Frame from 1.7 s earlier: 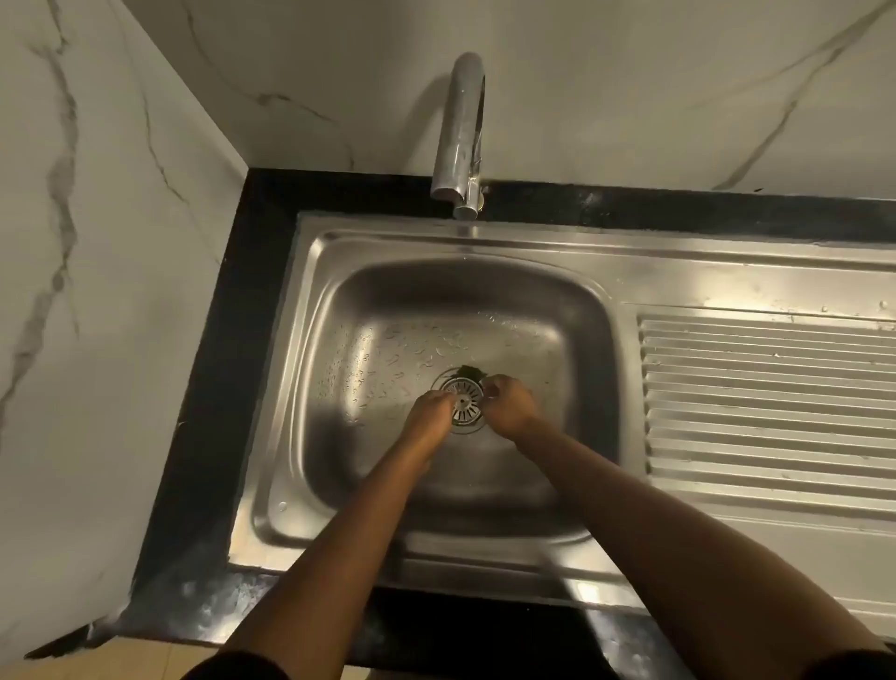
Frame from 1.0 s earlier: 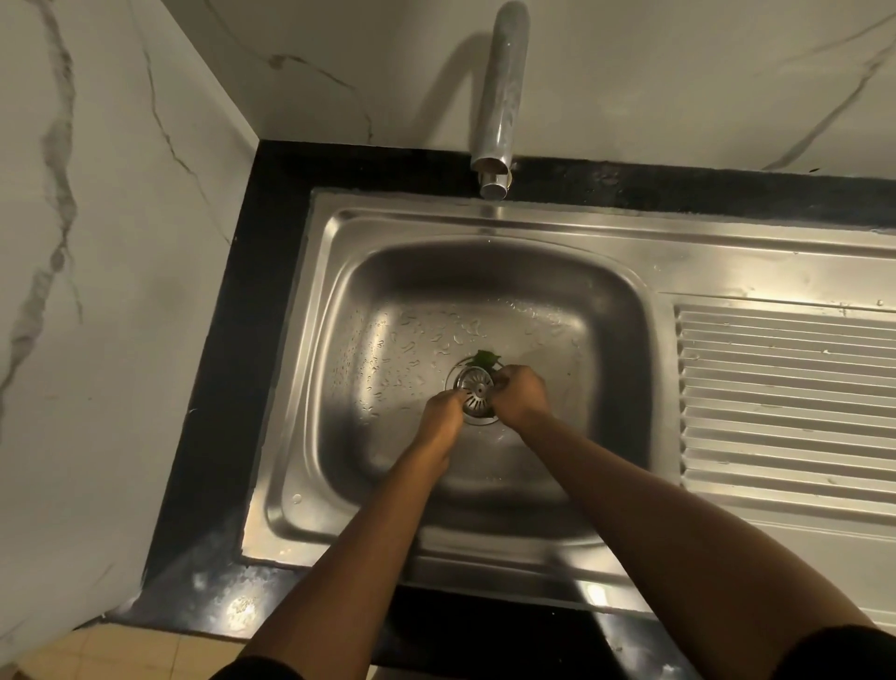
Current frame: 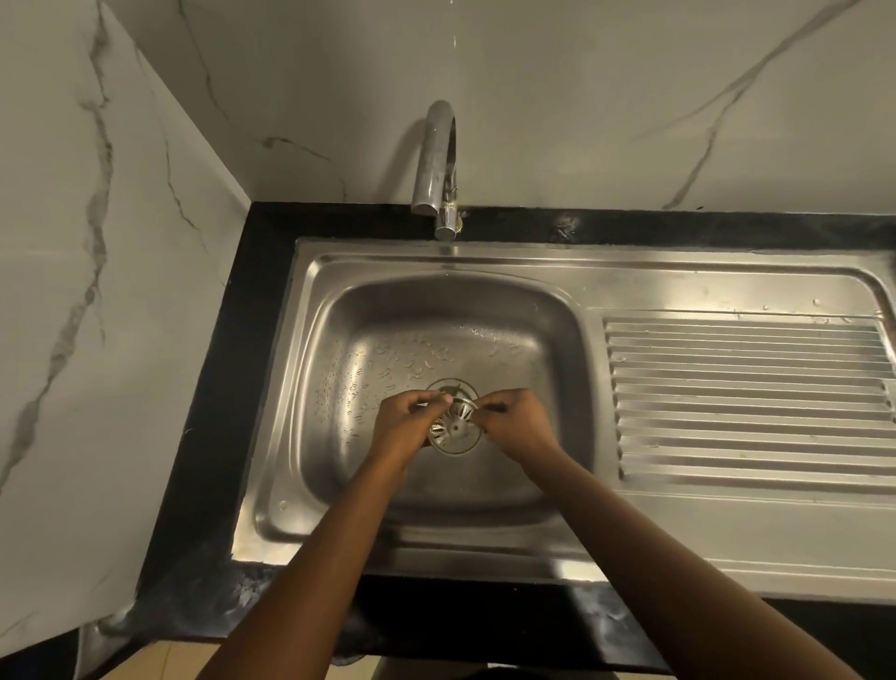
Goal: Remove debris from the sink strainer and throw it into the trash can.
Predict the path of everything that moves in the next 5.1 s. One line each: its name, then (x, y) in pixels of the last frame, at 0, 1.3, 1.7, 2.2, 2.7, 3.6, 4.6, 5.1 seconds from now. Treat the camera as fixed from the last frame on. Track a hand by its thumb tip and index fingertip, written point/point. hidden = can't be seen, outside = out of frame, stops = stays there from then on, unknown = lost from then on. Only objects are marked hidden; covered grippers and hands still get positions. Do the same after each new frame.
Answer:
round metal sink strainer: (459, 408) (550, 256) (552, 234) stops
broad green leaf: (457, 417) (457, 417) (457, 417) (457, 417) (457, 417) hidden (408, 428) (313, 589)
green leaf with yellow scrap: hidden hidden hidden (447, 398) (447, 398) hidden (464, 403) (386, 470)
left hand: (449, 398)/(447, 398) (530, 284)/(516, 266) (536, 265)/(523, 235) (514, 260)/(512, 238) (435, 403)/(432, 395) (428, 427)/(434, 427) (391, 463)/(391, 465) outside
right hand: (477, 416)/(467, 421) (574, 270)/(576, 265) (579, 249)/(575, 240) (583, 247)/(586, 243) (465, 402)/(458, 395) (445, 426)/(450, 413) (450, 465)/(453, 455) outside/(360, 659)

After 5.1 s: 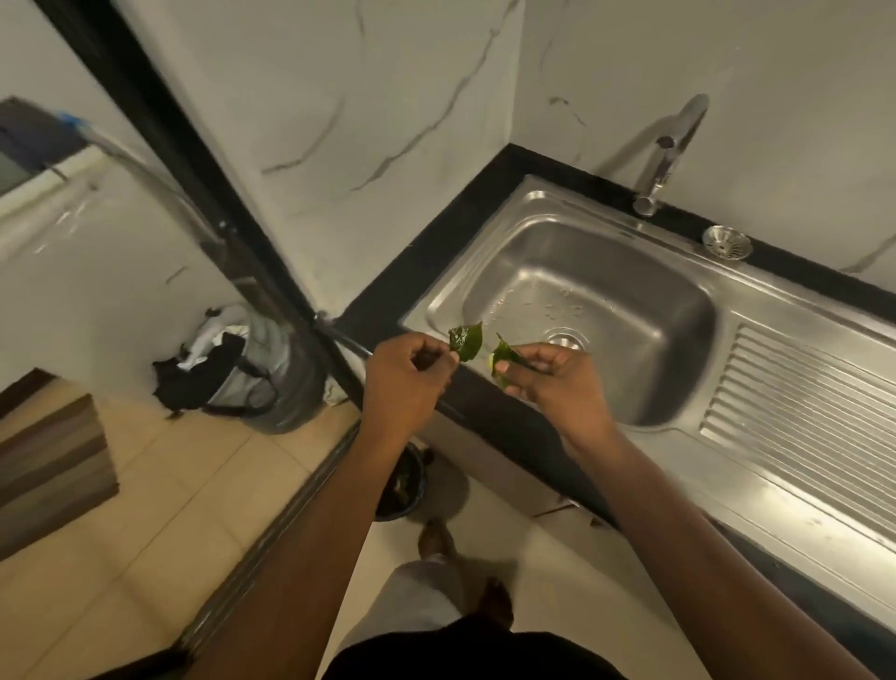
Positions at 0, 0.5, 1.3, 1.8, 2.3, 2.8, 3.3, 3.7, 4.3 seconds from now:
broad green leaf: (466, 341) (357, 430) (362, 488) (346, 509) (346, 509) (346, 509) (360, 515) (361, 513) (368, 486)
green leaf with yellow scrap: (504, 355) (421, 433) (405, 478) (398, 485) stops
left hand: (455, 354)/(454, 352) (328, 441)/(325, 442) (322, 469)/(320, 464) (303, 464)/(314, 446) (326, 430)/(337, 420) (305, 510)/(316, 502) (316, 544)/(325, 534) (317, 544)/(326, 536) (328, 506)/(335, 498)
right hand: (500, 369)/(501, 358) (368, 437)/(373, 431) (359, 453)/(368, 440) (364, 444)/(360, 438) (375, 441)/(372, 434) (360, 489)/(359, 486) (361, 514)/(366, 499) (367, 512)/(365, 504) (381, 482)/(381, 473)

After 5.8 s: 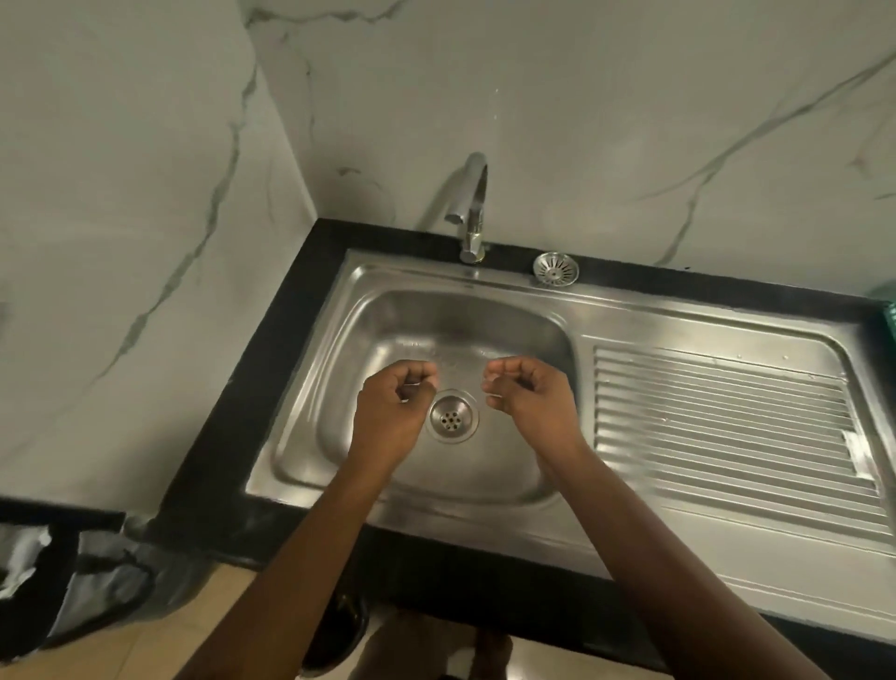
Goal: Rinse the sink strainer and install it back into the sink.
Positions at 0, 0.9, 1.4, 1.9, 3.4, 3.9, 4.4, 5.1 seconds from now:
round metal sink strainer: (556, 269) (557, 270) (548, 278) (460, 322) (444, 317) (455, 301) (434, 295) (453, 297)
left hand: (430, 382)/(436, 370) (478, 233)/(466, 248) (449, 263)/(449, 267) (446, 327)/(449, 327) (428, 296)/(430, 299) (439, 305)/(444, 297) (437, 315)/(445, 311) (428, 284)/(438, 291)
right hand: (492, 382)/(489, 372) (551, 279)/(556, 287) (548, 292)/(559, 293) (476, 315)/(477, 313) (470, 316)/(459, 309) (471, 280)/(459, 274) (448, 284)/(439, 274) (475, 291)/(474, 285)

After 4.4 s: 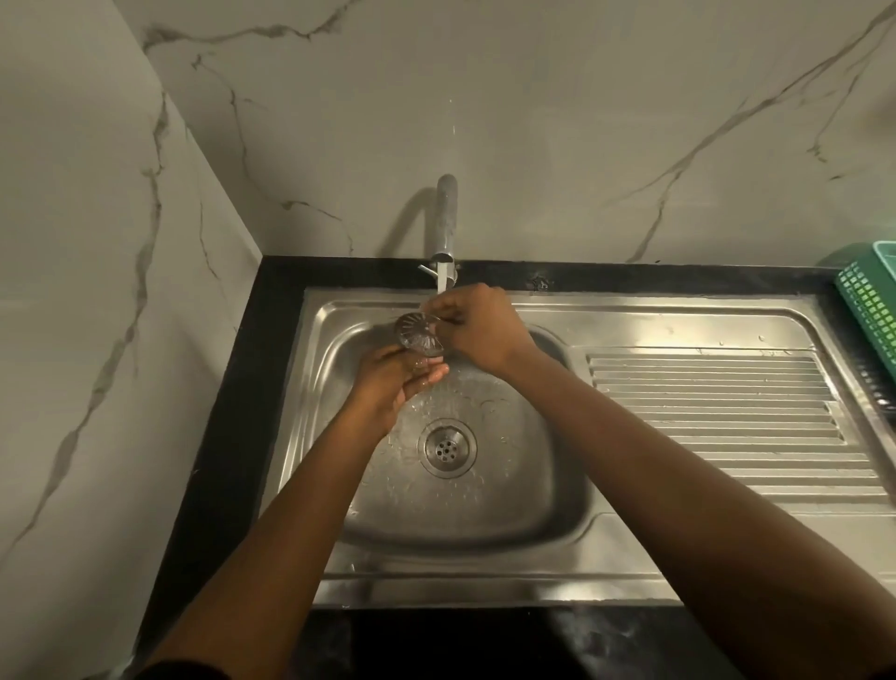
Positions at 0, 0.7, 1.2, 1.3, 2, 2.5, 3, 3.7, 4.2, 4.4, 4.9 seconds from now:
round metal sink strainer: (420, 334) (441, 333) (479, 354) (478, 367) (476, 387) (453, 427) (447, 446) stops
left hand: (428, 355)/(435, 349) (414, 325)/(426, 331) (410, 312)/(413, 307) (406, 296)/(404, 278) (414, 306)/(430, 273) (429, 432)/(433, 430) (422, 458)/(428, 458) (435, 435)/(439, 434) (516, 416)/(526, 409) (609, 438)/(626, 431) (857, 546)/(880, 533)
right hand: (439, 324)/(426, 314) (465, 324)/(465, 320) (505, 359)/(506, 351) (501, 374)/(504, 366) (502, 387)/(505, 382) (475, 425)/(477, 421) (468, 444)/(465, 437) (479, 434)/(468, 432) (566, 432)/(562, 421) (651, 464)/(648, 450) outside

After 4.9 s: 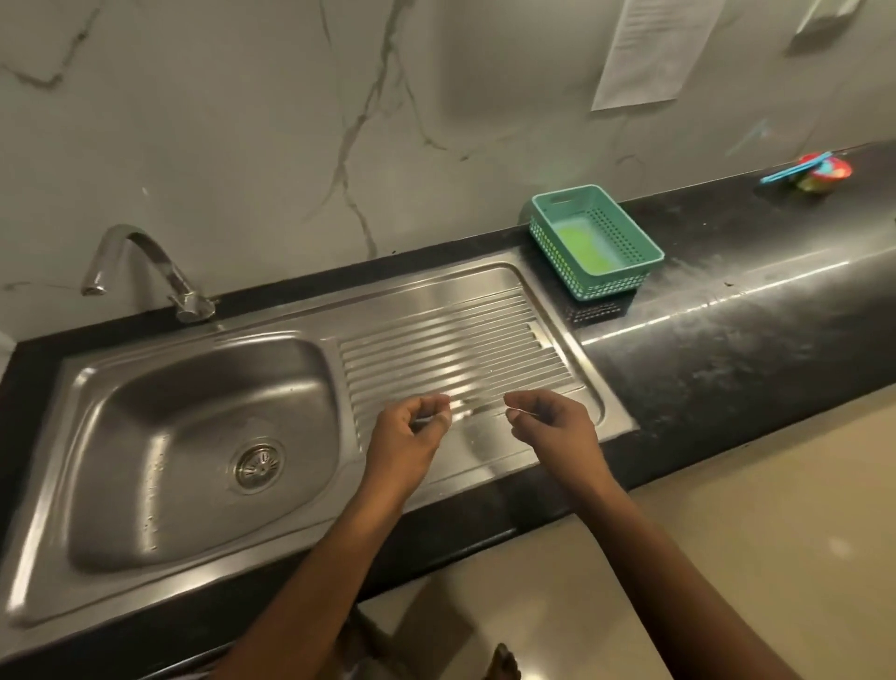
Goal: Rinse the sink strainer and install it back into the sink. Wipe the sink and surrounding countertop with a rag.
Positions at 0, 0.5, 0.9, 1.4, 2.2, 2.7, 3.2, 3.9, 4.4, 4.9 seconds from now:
folded green rag: (585, 250) (585, 250) (585, 250) (585, 250) (597, 225) (626, 272) (549, 343) (508, 353) (487, 370) (500, 374)
left hand: (446, 411)/(452, 395) (524, 346)/(526, 332) (580, 294)/(587, 281) (591, 294)/(589, 285) (568, 300)/(570, 288) (595, 272)/(583, 262) (532, 335)/(531, 328) (413, 355)/(420, 353) (431, 336)/(439, 334) (403, 362)/(412, 358)
right hand: (514, 413)/(506, 398) (565, 349)/(560, 337) (617, 283)/(612, 273) (604, 252)/(600, 251) (605, 223)/(610, 231) (634, 240)/(641, 241) (555, 333)/(536, 325) (503, 372)/(498, 338) (493, 389)/(476, 358) (494, 396)/(488, 358)

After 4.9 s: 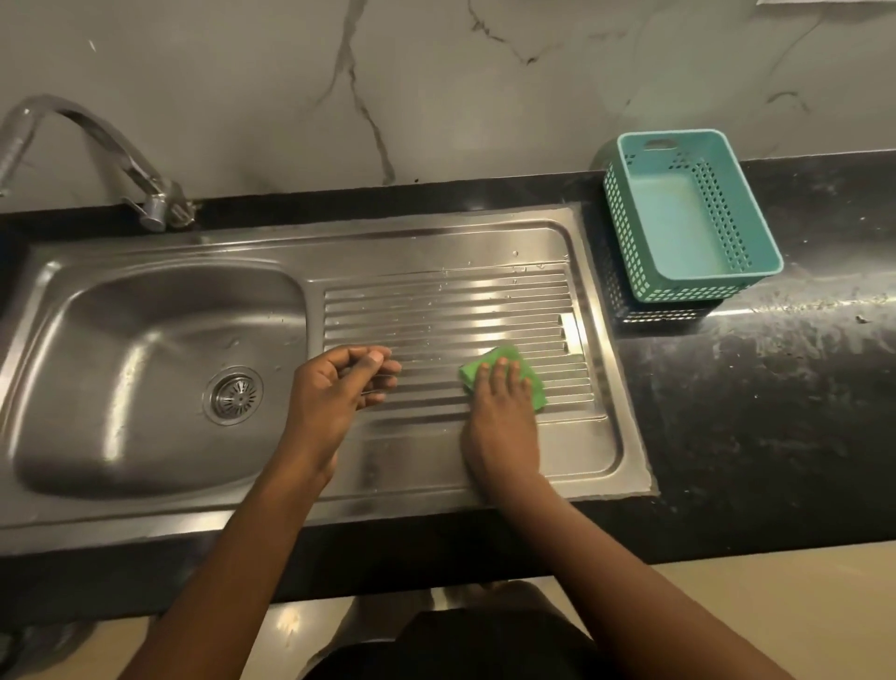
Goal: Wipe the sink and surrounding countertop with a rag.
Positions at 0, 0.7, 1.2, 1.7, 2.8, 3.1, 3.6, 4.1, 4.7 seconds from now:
folded green rag: (504, 379) (568, 391) (373, 429) (454, 419) (309, 506) (614, 492) (315, 496) (616, 445) (557, 288)
left hand: (373, 354)/(386, 352) (355, 348)/(368, 348) (343, 357)/(356, 357) (340, 358)/(355, 359) (351, 355)/(363, 356) (357, 355)/(370, 358) (360, 353)/(374, 355) (395, 343)/(409, 344) (422, 363)/(435, 360)
right hand: (488, 407)/(495, 355) (553, 433)/(571, 367) (369, 465)/(360, 412) (435, 453)/(443, 399) (320, 544)/(295, 494) (628, 565)/(596, 485) (308, 543)/(295, 491) (607, 499)/(598, 442) (573, 319)/(560, 287)

